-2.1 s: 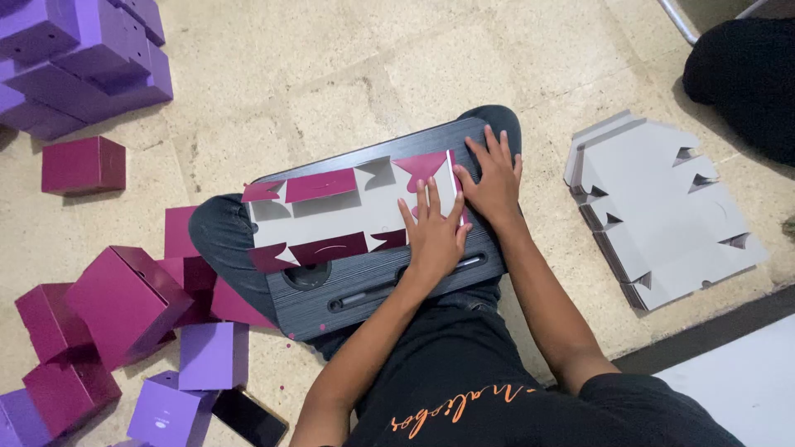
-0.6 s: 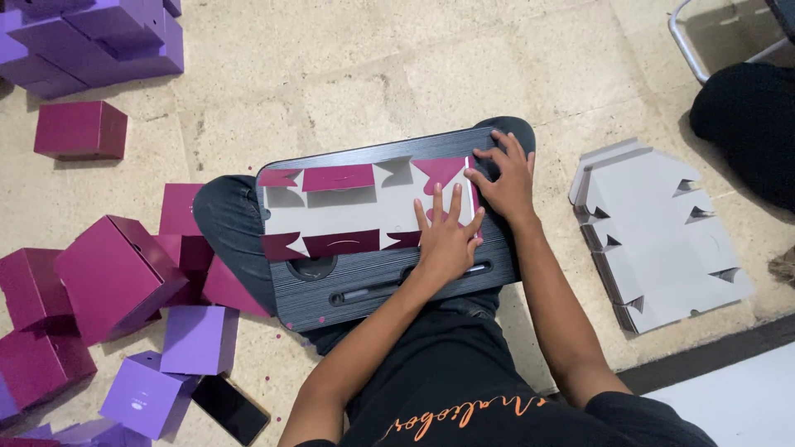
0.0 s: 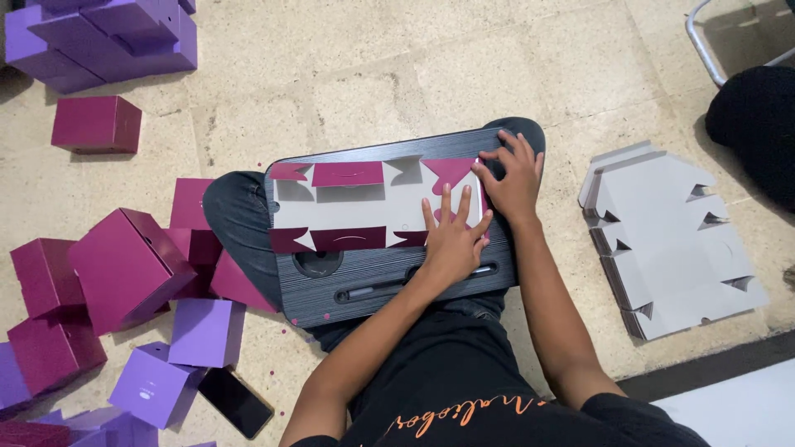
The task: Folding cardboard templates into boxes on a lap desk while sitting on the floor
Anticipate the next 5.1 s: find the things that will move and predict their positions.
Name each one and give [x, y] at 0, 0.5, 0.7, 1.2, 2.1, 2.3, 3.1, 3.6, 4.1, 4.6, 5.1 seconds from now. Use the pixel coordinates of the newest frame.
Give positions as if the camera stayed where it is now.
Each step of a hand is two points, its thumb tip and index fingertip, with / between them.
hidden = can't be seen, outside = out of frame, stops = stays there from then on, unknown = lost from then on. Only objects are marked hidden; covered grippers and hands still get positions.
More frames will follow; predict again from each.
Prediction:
magenta cardboard box template: [375, 207] [377, 207] [379, 208] [425, 195] [412, 192] [417, 196] [431, 198] [420, 192] [431, 203] [422, 208] [431, 204]
left hand: [488, 241]/[492, 215] [486, 247]/[489, 212] [486, 288]/[498, 249] [397, 278]/[382, 246] [373, 235]/[375, 236] [376, 238]/[380, 245] [400, 247]/[397, 256] [393, 255]/[388, 236] [340, 251]/[319, 229] [364, 252]/[342, 238] [387, 257]/[390, 238]
right hand: [472, 166]/[481, 159] [473, 180]/[479, 157] [477, 187]/[480, 157] [485, 197]/[488, 192] [467, 223]/[457, 218] [465, 222]/[462, 222] [439, 236]/[437, 228] [430, 239]/[417, 235] [428, 240]/[423, 237] [425, 238]/[423, 233] [424, 245]/[418, 248]

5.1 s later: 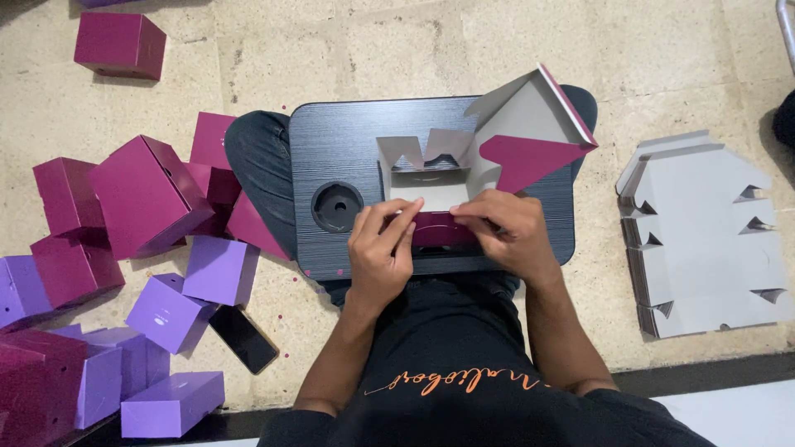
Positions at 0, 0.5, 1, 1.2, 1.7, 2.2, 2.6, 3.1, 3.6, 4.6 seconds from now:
magenta cardboard box template: [470, 168] [424, 184] [434, 182] [421, 154] [426, 136] [398, 149] [378, 142] [377, 146] [422, 173] [424, 156]
left hand: [414, 219]/[421, 199] [474, 256]/[477, 219] [436, 221]/[446, 190] [437, 196]/[436, 155] [427, 181]/[434, 175] [397, 193]/[415, 197] [387, 198]/[400, 194] [417, 206]/[422, 204] [436, 251]/[420, 158] [432, 195]/[427, 147]
right hand: [456, 211]/[449, 213] [473, 199]/[471, 189] [482, 171]/[470, 163] [485, 141]/[467, 111] [486, 89]/[483, 75] [403, 274]/[416, 210] [436, 206]/[439, 207] [449, 190]/[447, 178] [478, 195]/[478, 185] [483, 195]/[481, 192]

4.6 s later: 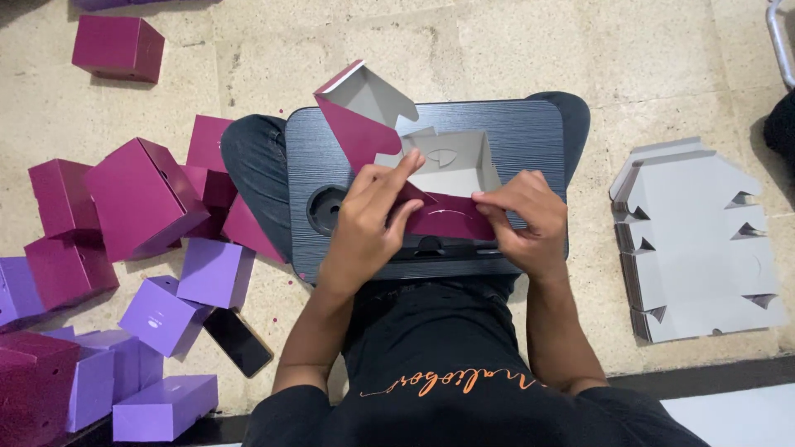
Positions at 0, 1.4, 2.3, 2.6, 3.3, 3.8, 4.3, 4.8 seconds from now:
magenta cardboard box template: [416, 159] [458, 144] [448, 169] [431, 154] [423, 165] [430, 155] stops
left hand: [424, 197]/[418, 150] [430, 177]/[451, 172] [423, 163]/[389, 140] [395, 135]/[348, 88] [386, 133]/[371, 90] [378, 143]/[374, 96] stops
right hand: [475, 198]/[472, 195] [504, 164]/[507, 136] [481, 150]/[511, 104] [474, 158]/[501, 106] [473, 159]/[490, 119] [478, 134]/[484, 100] [487, 126]/[485, 97] [480, 136]/[485, 101]

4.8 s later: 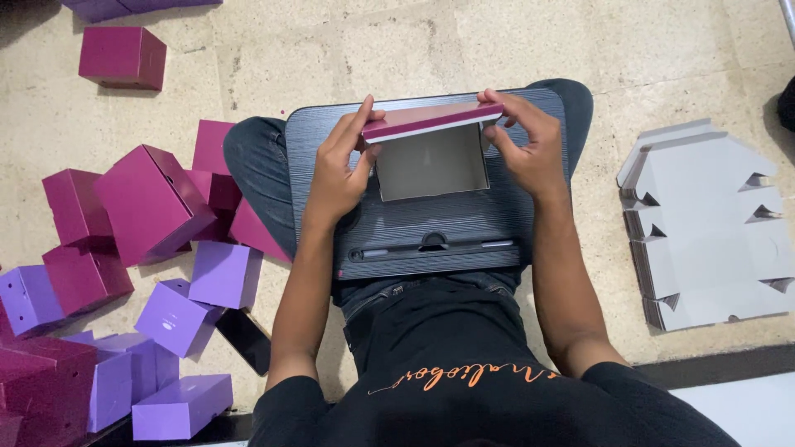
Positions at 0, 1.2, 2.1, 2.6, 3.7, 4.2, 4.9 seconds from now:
magenta cardboard box template: [432, 149] [439, 169] [456, 141] [460, 151] [224, 51] stops
left hand: [379, 143]/[370, 97] [390, 208]/[392, 189] [392, 202]/[387, 185] [398, 230]/[350, 177] [378, 198]/[368, 175] [377, 196]/[369, 174] [382, 194]/[375, 170]
right hand: [480, 127]/[484, 91] [487, 209]/[474, 181] [487, 186]/[499, 147] [494, 182]/[494, 145] [513, 164]/[491, 146] stops

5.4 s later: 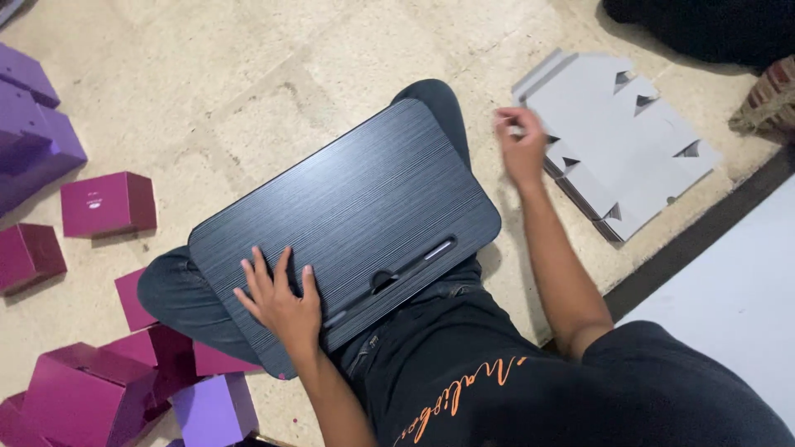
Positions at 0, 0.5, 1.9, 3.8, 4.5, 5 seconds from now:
magenta cardboard box template: [617, 143] [617, 143] [632, 145] [394, 229] [320, 265] [315, 268]
left hand: [309, 268]/[289, 250] [310, 268]/[291, 251] [304, 271]/[291, 251] [294, 329]/[259, 280] [263, 349]/[210, 333] [392, 282]/[383, 245]
right hand: [498, 120]/[498, 111] [535, 164]/[566, 141] [557, 149]/[569, 139] [380, 284]/[355, 287] [419, 218]/[418, 171] [438, 208]/[421, 179]

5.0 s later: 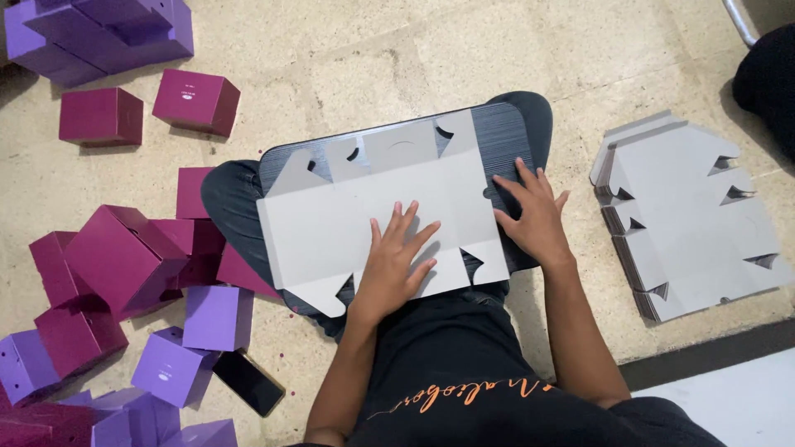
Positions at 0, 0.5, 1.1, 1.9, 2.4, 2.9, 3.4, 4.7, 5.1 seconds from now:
magenta cardboard box template: [379, 217] [359, 210] [353, 205] [355, 202] [354, 201] [354, 203] [352, 200] [357, 194] [356, 193]
left hand: [432, 262]/[439, 225] [424, 245]/[409, 202] [432, 240]/[426, 201] [447, 231]/[427, 201] [448, 230]/[427, 200] [449, 229]/[430, 197] [448, 232]/[427, 191] [458, 237]/[424, 188] [452, 230]/[428, 184]
right hand: [497, 214]/[493, 180] [446, 234]/[442, 200] [444, 239]/[437, 211] [445, 216]/[459, 217] [441, 183]/[453, 184] [436, 136]/[447, 140] [442, 174]/[438, 148] [441, 146]/[451, 118] [449, 141]/[455, 122]

